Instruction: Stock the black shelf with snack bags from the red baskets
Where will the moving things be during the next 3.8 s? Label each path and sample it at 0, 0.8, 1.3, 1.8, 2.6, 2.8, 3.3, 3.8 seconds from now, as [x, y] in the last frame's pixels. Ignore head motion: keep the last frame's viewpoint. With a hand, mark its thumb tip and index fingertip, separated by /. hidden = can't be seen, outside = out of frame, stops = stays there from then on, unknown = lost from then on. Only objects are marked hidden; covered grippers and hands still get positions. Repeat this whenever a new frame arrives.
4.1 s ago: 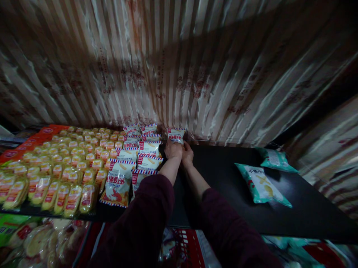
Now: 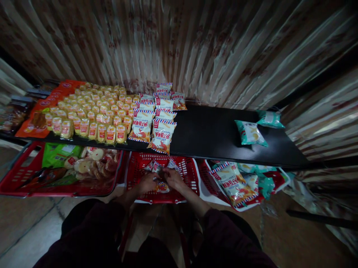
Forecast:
white and orange snack bag with striped edges: [162, 185] [161, 186] [161, 187] [161, 185] [164, 177] [165, 176] [162, 175] [159, 174]
right hand: [166, 175]/[161, 171] [162, 180]/[160, 181] [162, 175]/[160, 177] [162, 173]/[162, 181] [167, 168]/[167, 166] [166, 167]/[166, 167] [165, 167]/[164, 166] [164, 167]/[162, 167]

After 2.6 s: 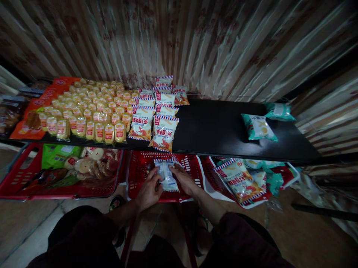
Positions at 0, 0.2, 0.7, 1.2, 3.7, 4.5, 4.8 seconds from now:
white and orange snack bag with striped edges: [167, 176] [168, 175] [165, 174] [162, 173] [159, 175] [154, 177] [155, 176]
left hand: [159, 185]/[163, 183] [158, 182]/[161, 180] [158, 172]/[159, 168] [162, 178]/[160, 171] [151, 168]/[147, 163] [158, 170]/[158, 167] [156, 170]/[158, 167]
right hand: [169, 166]/[170, 164] [169, 165]/[168, 165] [168, 166]/[166, 164] [167, 166]/[165, 166] [163, 173]/[161, 168] [160, 178]/[156, 170] [163, 172]/[160, 168]

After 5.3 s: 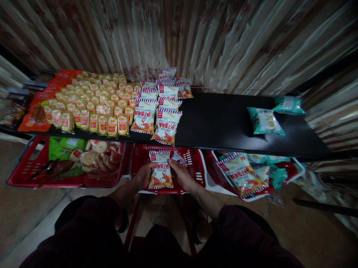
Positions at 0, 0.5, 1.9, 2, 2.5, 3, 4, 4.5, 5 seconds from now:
white and orange snack bag with striped edges: [161, 170] [164, 171] [171, 173] [172, 174] [175, 179] [187, 171] [199, 133] [203, 125] [204, 112]
left hand: [161, 165]/[166, 164] [163, 166]/[165, 165] [167, 184]/[167, 172] [168, 187]/[168, 174] [173, 182]/[172, 176] [182, 176]/[178, 165] [190, 142]/[189, 131] [195, 136]/[192, 123] [196, 130]/[192, 116]
right hand: [169, 161]/[165, 161] [171, 159]/[172, 162] [173, 176]/[174, 166] [174, 178]/[174, 168] [181, 182]/[183, 167] [195, 179]/[198, 161] [208, 141]/[210, 132] [210, 131]/[212, 124] [209, 118]/[212, 112]

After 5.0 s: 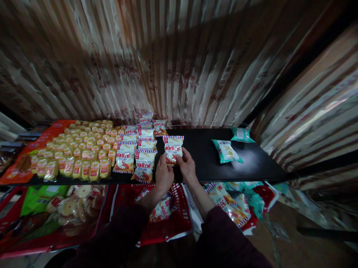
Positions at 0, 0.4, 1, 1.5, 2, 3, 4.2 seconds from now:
white and orange snack bag with striped edges: [173, 150] [171, 141] [167, 134] [165, 132] [162, 133] [163, 133] [162, 136]
left hand: [168, 167]/[165, 154] [166, 157]/[163, 147] [168, 151]/[164, 141] [170, 150]/[164, 141] [169, 149]/[165, 141] [169, 149]/[164, 141] [171, 184]/[169, 167]
right hand: [177, 155]/[181, 148] [174, 145]/[178, 139] [171, 138]/[174, 132] [168, 136]/[171, 131] [166, 138]/[168, 131] [167, 137]/[168, 130] [172, 163]/[170, 158]

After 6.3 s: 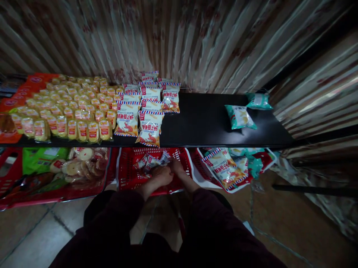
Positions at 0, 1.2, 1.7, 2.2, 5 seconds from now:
white and orange snack bag with striped edges: [164, 159] [161, 171] [160, 172] [162, 170] [153, 170]
left hand: [171, 174]/[171, 176] [153, 173]/[156, 173] [156, 176]/[159, 175] [150, 173]/[153, 172] [152, 162]/[152, 162]

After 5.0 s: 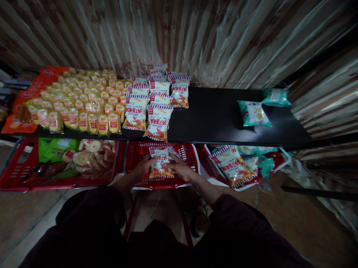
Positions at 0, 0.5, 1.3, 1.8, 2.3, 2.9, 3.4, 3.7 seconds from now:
left hand: [159, 157]/[158, 157] [159, 156]/[158, 158] [158, 159]/[155, 154] [160, 158]/[157, 153] [162, 158]/[161, 154] [162, 166]/[162, 158] [161, 169]/[163, 160] [162, 171]/[164, 161]
right hand: [164, 166]/[163, 152] [165, 166]/[163, 152] [164, 163]/[165, 149] [161, 164]/[163, 150] [163, 162]/[161, 152] [169, 152]/[169, 154] stops

